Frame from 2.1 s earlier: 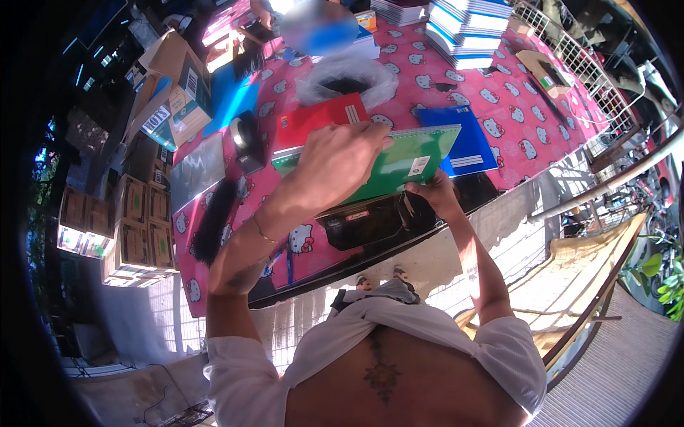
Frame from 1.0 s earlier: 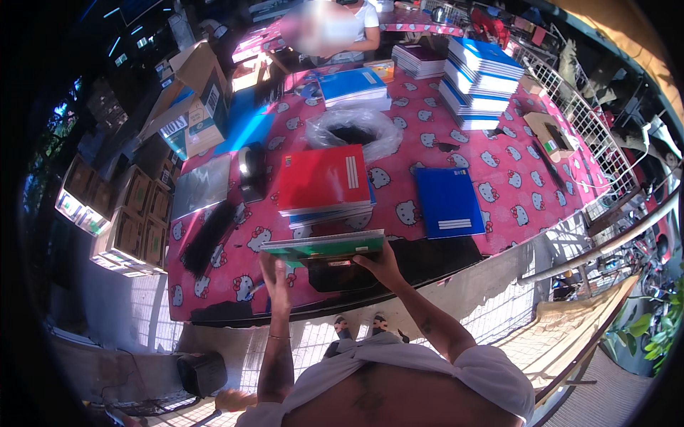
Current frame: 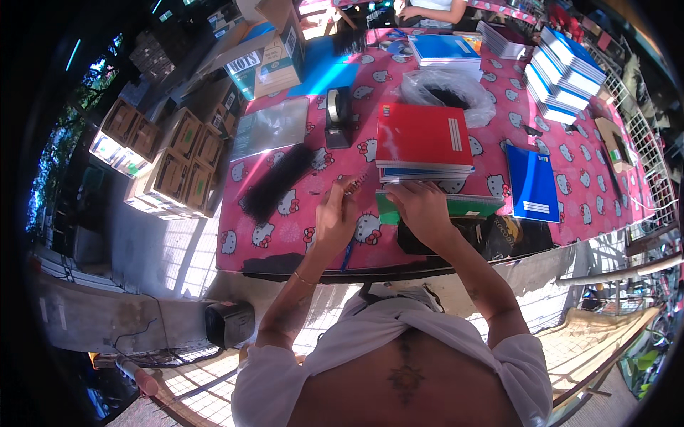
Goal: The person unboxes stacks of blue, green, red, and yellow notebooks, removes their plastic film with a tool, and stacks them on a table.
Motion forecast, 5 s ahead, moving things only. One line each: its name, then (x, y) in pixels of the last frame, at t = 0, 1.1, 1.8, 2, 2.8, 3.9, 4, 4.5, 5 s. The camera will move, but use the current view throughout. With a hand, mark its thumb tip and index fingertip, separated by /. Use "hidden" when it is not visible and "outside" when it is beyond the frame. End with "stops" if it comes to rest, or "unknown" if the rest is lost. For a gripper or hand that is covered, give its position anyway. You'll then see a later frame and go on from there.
green notebook: (447, 206) (443, 204) (440, 201) (443, 197) (445, 195) (432, 203) stops
black spiral binding coil: (347, 188) (362, 182) (360, 173) (359, 172) (366, 175) (382, 180) (379, 179) (376, 183) (384, 174)
left hand: (349, 196)/(352, 180) (363, 184)/(361, 183) (364, 185)/(366, 177) (359, 190)/(361, 183) (364, 183)/(363, 180) (386, 188)/(381, 183) (383, 191)/(380, 182) (401, 211)/(376, 174) (407, 203)/(384, 165)
right hand: (391, 200)/(388, 185) (386, 192)/(387, 186) (379, 191)/(382, 185) (379, 189)/(381, 182) (380, 191)/(383, 184) (416, 202)/(411, 190) stops

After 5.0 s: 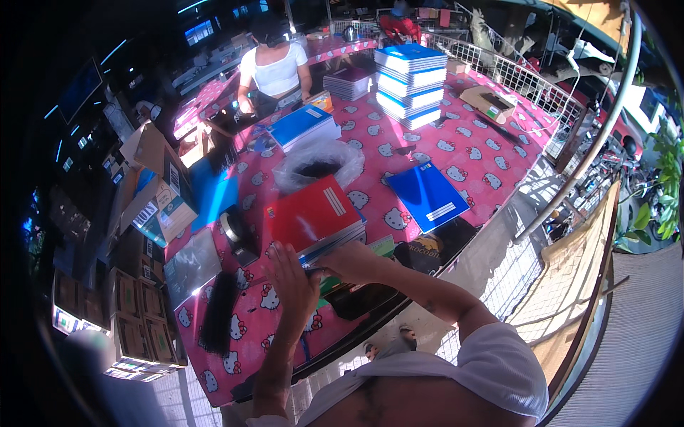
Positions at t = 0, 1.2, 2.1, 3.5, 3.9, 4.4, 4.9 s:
green notebook: (344, 271) (343, 275) (337, 273) (334, 273) (335, 271) (334, 268) (325, 278)
black spiral binding coil: (289, 273) (298, 282) (295, 272) (298, 274) (307, 266) (316, 261) (323, 263)
left hand: (321, 285)/(285, 265) (324, 280)/(306, 266) (321, 263)/(300, 248) (350, 275)/(317, 254) (357, 267)/(326, 241) (370, 264)/(341, 238) (379, 258)/(349, 232)
right hand: (325, 279)/(316, 270) (366, 267)/(351, 255) (363, 262)/(349, 252) (360, 264)/(348, 255) (362, 266)/(351, 256) (362, 265)/(352, 256) (360, 266)/(347, 250)

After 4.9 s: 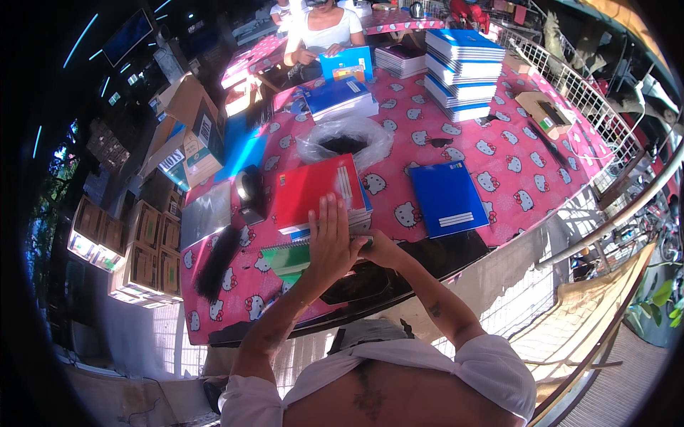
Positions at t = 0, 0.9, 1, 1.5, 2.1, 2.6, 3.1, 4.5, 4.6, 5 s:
green notebook: (312, 256) (389, 252) (380, 264) (370, 246) (373, 250) (452, 180) (444, 202) stops
red notebook: (317, 191) (317, 191) (317, 191) (317, 191) (317, 191) (317, 191) (317, 186) (345, 244) (326, 248) (320, 248)
black slotted notebook holder: (356, 283) (370, 283) (368, 284) (337, 276) stops
blue-handled cutting pliers: hidden (278, 303) (279, 304) (274, 294) (281, 263) (271, 297) stops
black spiral binding coil: (310, 243) (399, 249) (382, 259) (373, 233) (372, 238) (500, 153) (473, 191) stops
left hand: (370, 252)/(347, 217) (291, 307)/(270, 291) (289, 302)/(273, 289) (265, 283)/(280, 280) (284, 262)/(292, 256) (281, 261)/(276, 248) (312, 217)/(315, 209) (325, 233)/(333, 224) (314, 241)/(319, 232) (272, 254)/(269, 243)
right hand: (351, 254)/(343, 234) (373, 313)/(380, 293) (355, 316)/(355, 296) (304, 240)/(305, 231) (304, 247)/(305, 238) (483, 151)/(481, 144) (363, 249)/(366, 221) (374, 262)/(382, 242) (370, 264)/(380, 239) (368, 263)/(372, 248)

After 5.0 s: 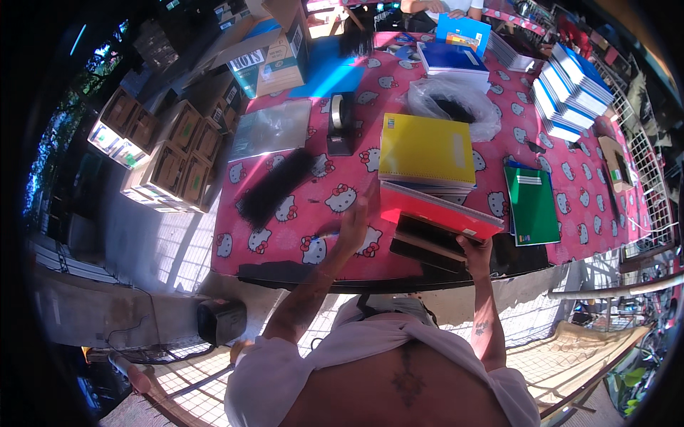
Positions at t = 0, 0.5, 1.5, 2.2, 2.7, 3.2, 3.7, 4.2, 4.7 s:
red notebook: (440, 211) (426, 212) (448, 217) (447, 215) (449, 215) (448, 215) (443, 215) stops
black spiral binding coil: hidden hidden (356, 167) (365, 181) stops
left hand: (362, 196)/(357, 182) (296, 189)/(292, 186) (363, 183)/(359, 157) (375, 191)/(374, 181) (379, 192)/(382, 177) (382, 196)/(384, 184) (389, 194)/(389, 184) (394, 194)/(387, 173) (404, 199)/(398, 173)
right hand: (456, 238)/(464, 224) (443, 219)/(461, 191) (397, 194)/(396, 186) (398, 191)/(394, 181) (398, 199)/(396, 189) (398, 198)/(395, 189) (408, 201)/(404, 192) (410, 198)/(408, 192) (423, 202)/(420, 192)

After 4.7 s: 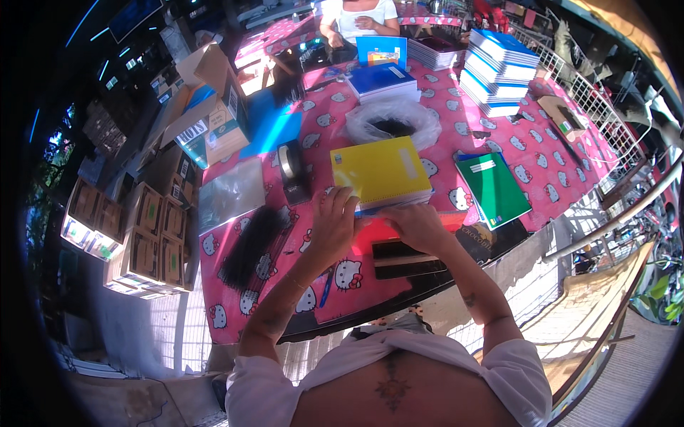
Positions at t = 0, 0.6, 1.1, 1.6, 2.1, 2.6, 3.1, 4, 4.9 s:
red notebook: (406, 227) (410, 226) (401, 226) (396, 227) (404, 227) (388, 230) (392, 226) (386, 226) (428, 246)
black slotted notebook holder: (408, 258) (408, 258) (408, 258) (408, 258) (408, 258) (408, 258) (408, 258) (408, 258) (396, 270)
black spiral binding coil: (333, 216) (345, 215) (353, 212) (353, 221) (361, 224) (361, 222) (371, 208) (385, 211) (432, 229)
left hand: (371, 224)/(358, 203) (386, 239)/(359, 206) (393, 231)/(368, 197) (401, 248)/(380, 214) (403, 225)/(398, 218) (416, 261)/(399, 228) (424, 242)/(412, 208) (454, 257)/(444, 218) (316, 275)/(328, 270)
right hand: (388, 222)/(383, 214) (389, 225)/(382, 212) (409, 220)/(406, 210) (402, 224)/(396, 213) (437, 233)/(427, 208) (428, 232)/(420, 216) (429, 232)/(421, 213) (428, 231)/(423, 215) (374, 243)/(374, 228)

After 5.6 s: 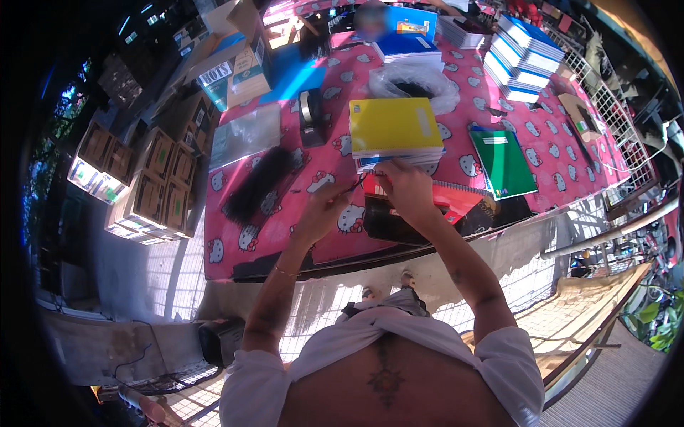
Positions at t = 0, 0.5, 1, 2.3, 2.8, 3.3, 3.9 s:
green notebook: (503, 163) (500, 165) (523, 160) stops
red notebook: (433, 199) (441, 174) (502, 157) stops
yellow notebook: (395, 125) (395, 125) (398, 124) (436, 163) (414, 186) (416, 196) (421, 193)
blue-handled cutting pliers: (344, 192) (319, 211) (301, 224) stops
black spiral binding coil: (436, 183) (447, 149) (477, 154) stops
left hand: (346, 200)/(346, 185) (427, 156)/(430, 147) (444, 144)/(440, 132) (454, 131)/(456, 124) (420, 186)/(422, 166) (325, 187)/(322, 177) (328, 186)/(328, 177)
right hand: (382, 178)/(385, 169) (518, 182)/(529, 174) (531, 183)/(530, 180) (456, 193)/(461, 178) (435, 207)/(444, 186) (438, 206)/(446, 191) (366, 189)/(365, 176)

